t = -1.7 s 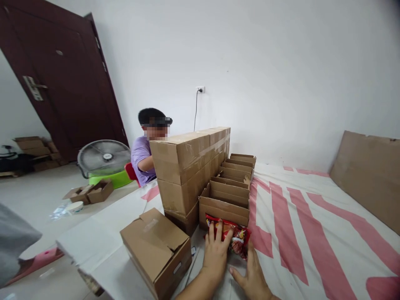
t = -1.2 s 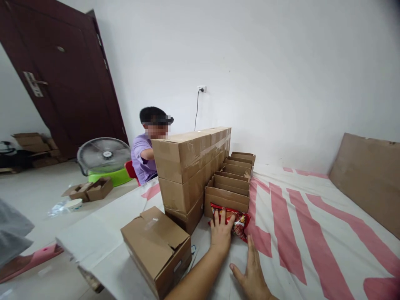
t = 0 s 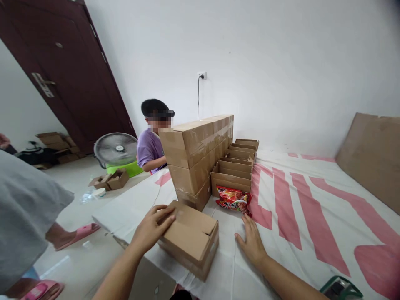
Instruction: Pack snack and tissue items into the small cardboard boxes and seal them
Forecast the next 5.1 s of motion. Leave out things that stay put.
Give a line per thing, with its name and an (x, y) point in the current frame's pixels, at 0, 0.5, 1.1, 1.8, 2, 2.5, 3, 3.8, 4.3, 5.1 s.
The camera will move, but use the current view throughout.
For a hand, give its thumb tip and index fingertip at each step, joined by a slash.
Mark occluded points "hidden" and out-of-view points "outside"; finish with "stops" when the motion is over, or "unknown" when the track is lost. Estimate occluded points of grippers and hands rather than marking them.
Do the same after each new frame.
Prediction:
small cardboard box: (189, 238) (216, 248) (255, 263) (257, 268) (256, 268) (255, 268) (254, 268) (254, 261) (258, 267) (263, 273)
green utility knife: (341, 289) (341, 289) (311, 259) (235, 221) (237, 219) (247, 219) (253, 221) (310, 235) (320, 291) outside
left hand: (173, 215)/(174, 211) (192, 227)/(197, 221) (223, 241)/(225, 221) (223, 242)/(226, 221) (224, 241)/(227, 222) (224, 242)/(226, 222) (224, 242)/(226, 222) (223, 241)/(225, 221) (228, 246)/(229, 224) (234, 254)/(236, 227)
right hand: (240, 233)/(241, 218) (301, 265)/(287, 251) (327, 259)/(312, 242) (233, 229)/(226, 222) (235, 232)/(228, 223) (240, 236)/(234, 228) (243, 236)/(236, 229) (303, 244)/(281, 241) (324, 279)/(303, 268) (255, 248)/(253, 255)

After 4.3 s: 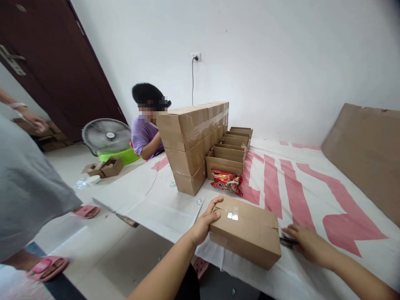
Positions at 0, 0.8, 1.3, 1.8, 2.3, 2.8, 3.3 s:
small cardboard box: (244, 230) (250, 237) (252, 237) (252, 236) (252, 234) (247, 227) (246, 225)
green utility knife: (290, 242) (305, 248) stops
left hand: (220, 213)/(222, 198) (225, 219)/(227, 200) (227, 219)/(226, 199) (225, 217)/(227, 201) (224, 217)/(226, 202) (229, 214)/(227, 200) (227, 214)/(225, 201)
right hand: (295, 236)/(280, 230) (242, 214)/(240, 220) (253, 213)/(244, 213) (241, 214)/(237, 219) (286, 219)/(284, 223) outside outside

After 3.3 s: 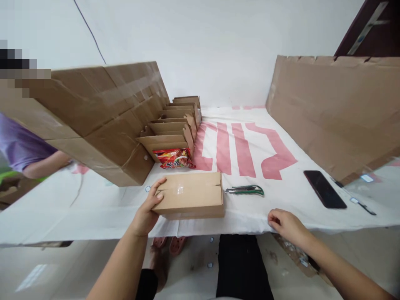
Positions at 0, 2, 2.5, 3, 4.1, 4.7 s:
left hand: (163, 193)/(165, 180) (163, 191)/(164, 180) (158, 193)/(160, 176) (155, 207)/(150, 209) (150, 217)/(156, 208) (145, 216)/(153, 208)

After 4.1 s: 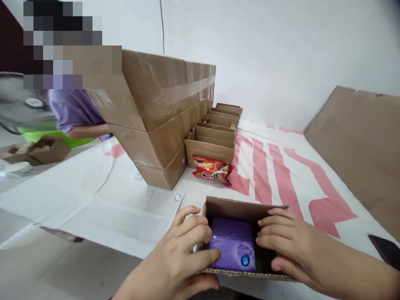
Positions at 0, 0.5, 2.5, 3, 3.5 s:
small cardboard box: (245, 239) (254, 233) (229, 229) (224, 210) (217, 211)
purple tissue pack: (232, 244) (232, 244) hidden (273, 193) (245, 139)
left hand: (225, 282)/(222, 257) (218, 278)/(220, 258) (216, 260)/(201, 252) (192, 214)/(180, 218) (239, 146)/(228, 125)
right hand: (269, 263)/(258, 253) (286, 264)/(270, 203) unknown

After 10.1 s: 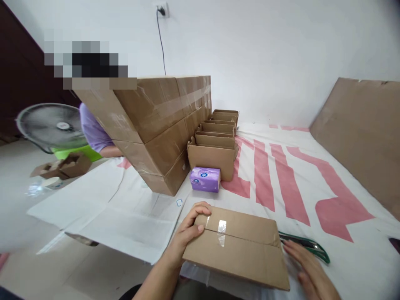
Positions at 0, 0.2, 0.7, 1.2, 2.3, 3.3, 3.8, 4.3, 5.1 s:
small taped cardboard box: (238, 246) (238, 247) (236, 247) (226, 251) (234, 251) (234, 245) (235, 247) (234, 250) (232, 241)
green utility knife: (305, 246) (294, 241) (279, 203) (214, 213) (255, 210) (302, 245) (306, 251) stops
left hand: (203, 226)/(208, 215) (201, 226)/(208, 216) (194, 240)/(206, 216) (192, 242)/(205, 216) (195, 239)/(206, 216) (195, 235)/(206, 216) (195, 236)/(206, 216) (195, 236)/(205, 217) (196, 232)/(205, 214)
right hand: (294, 270)/(284, 247) (299, 249)/(293, 232) (288, 214)/(278, 196) (220, 222)/(204, 216) (237, 234)/(226, 225) (316, 245)/(294, 237) (293, 224)/(279, 219) (226, 227)/(221, 235) outside

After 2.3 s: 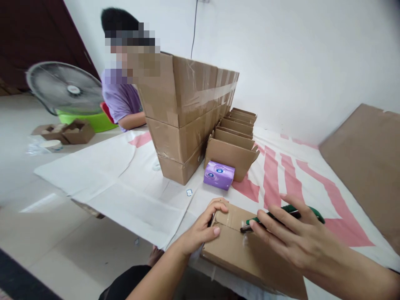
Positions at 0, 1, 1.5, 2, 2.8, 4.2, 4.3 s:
small taped cardboard box: (251, 252) (253, 246) (254, 249) (252, 252) (251, 243) (265, 260) (265, 258)
green utility knife: (283, 217) (308, 259) (309, 265) (309, 265) (309, 265) hidden hidden
left hand: (220, 233)/(227, 212) (219, 229)/(226, 212) (220, 230)/(227, 212) (220, 230)/(227, 213) (219, 226)/(225, 210) (222, 281)/(239, 272) (223, 273)/(236, 266)
right hand: (271, 237)/(254, 226) (329, 262)/(307, 250) (311, 238)/(296, 230) (254, 228)/(246, 235) outside (313, 294)/(317, 289) (306, 269)/(314, 278)

